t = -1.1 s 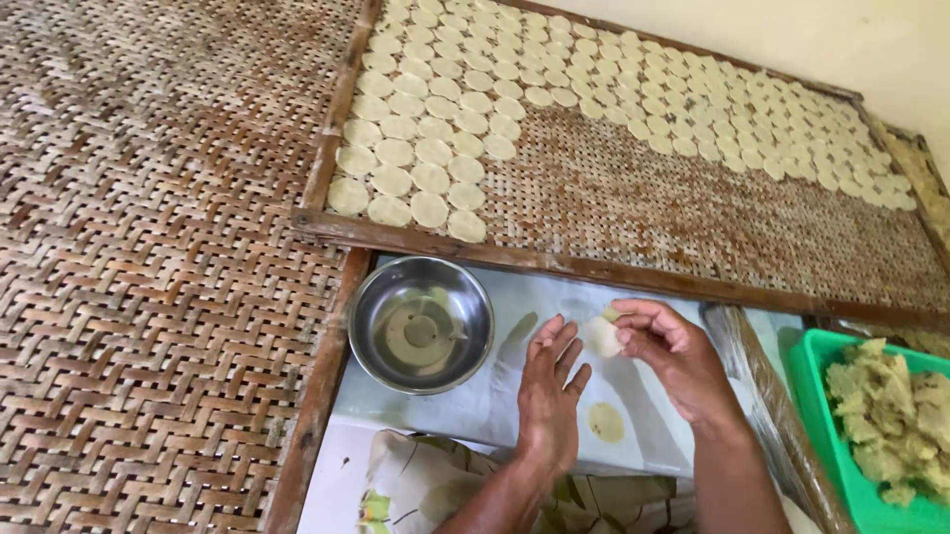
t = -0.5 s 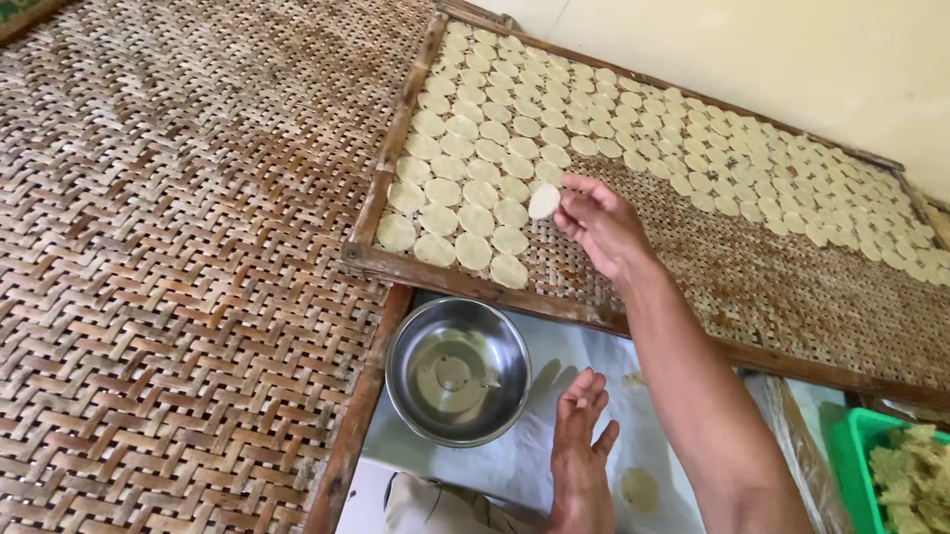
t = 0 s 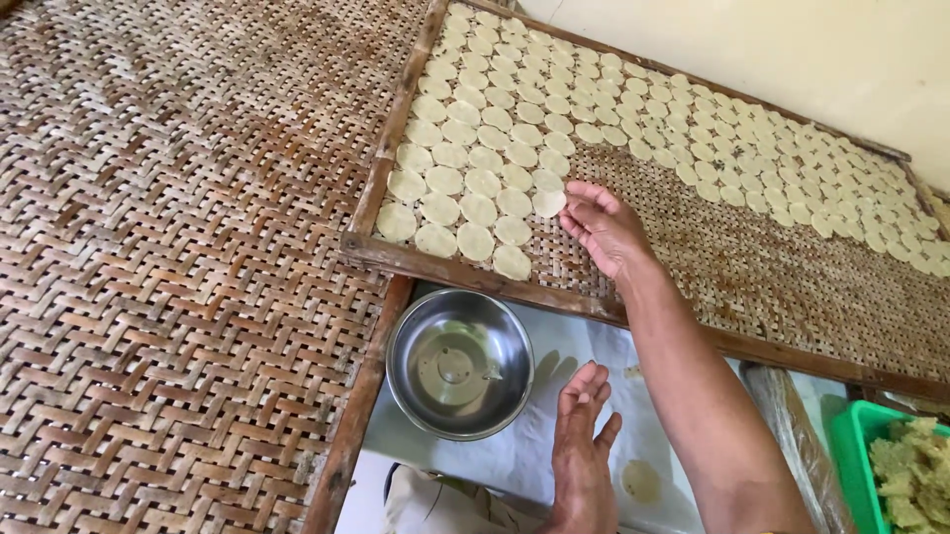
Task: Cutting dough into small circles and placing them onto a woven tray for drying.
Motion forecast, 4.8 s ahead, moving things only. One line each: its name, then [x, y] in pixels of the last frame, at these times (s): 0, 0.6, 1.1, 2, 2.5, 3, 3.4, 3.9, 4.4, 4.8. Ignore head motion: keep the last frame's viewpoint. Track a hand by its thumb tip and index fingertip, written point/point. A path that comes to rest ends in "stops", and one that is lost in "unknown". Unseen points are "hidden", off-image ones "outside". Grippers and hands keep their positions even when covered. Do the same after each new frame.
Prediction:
thin pale dough circle: [641, 481] [641, 481] [641, 481] [644, 458] [649, 459] [648, 457] [669, 445] [669, 430] [660, 429] [665, 394]
left hand: [579, 397]/[590, 369] [579, 396]/[590, 370] [573, 391]/[588, 363] [577, 385]/[586, 353] [585, 384]/[597, 355] [596, 388]/[608, 360] [617, 407]/[623, 383] [623, 402]/[642, 386] [617, 404]/[643, 388] [594, 401]/[610, 380]
right hand: [570, 203]/[568, 186] [569, 206]/[564, 187] [595, 226]/[577, 195] [635, 468]/[647, 443] [665, 465]/[657, 424] [660, 462]/[656, 425] [700, 444]/[690, 409] [709, 436]/[694, 406] [696, 424]/[676, 394] [684, 394]/[672, 367]

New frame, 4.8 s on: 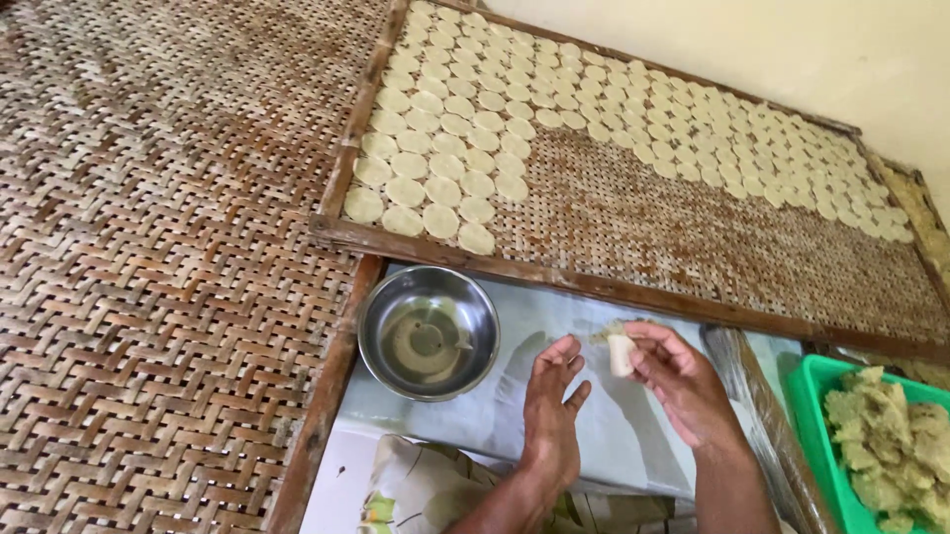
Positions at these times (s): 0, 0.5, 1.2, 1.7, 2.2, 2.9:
thin pale dough circle: [620, 355] [511, 209] [511, 212] [508, 198] [511, 208] [510, 209]
right hand: [637, 353]/[628, 331] [533, 209]/[524, 193] [536, 217]/[532, 195] [530, 202]/[524, 182] [537, 216]/[532, 194] [541, 217]/[530, 194]

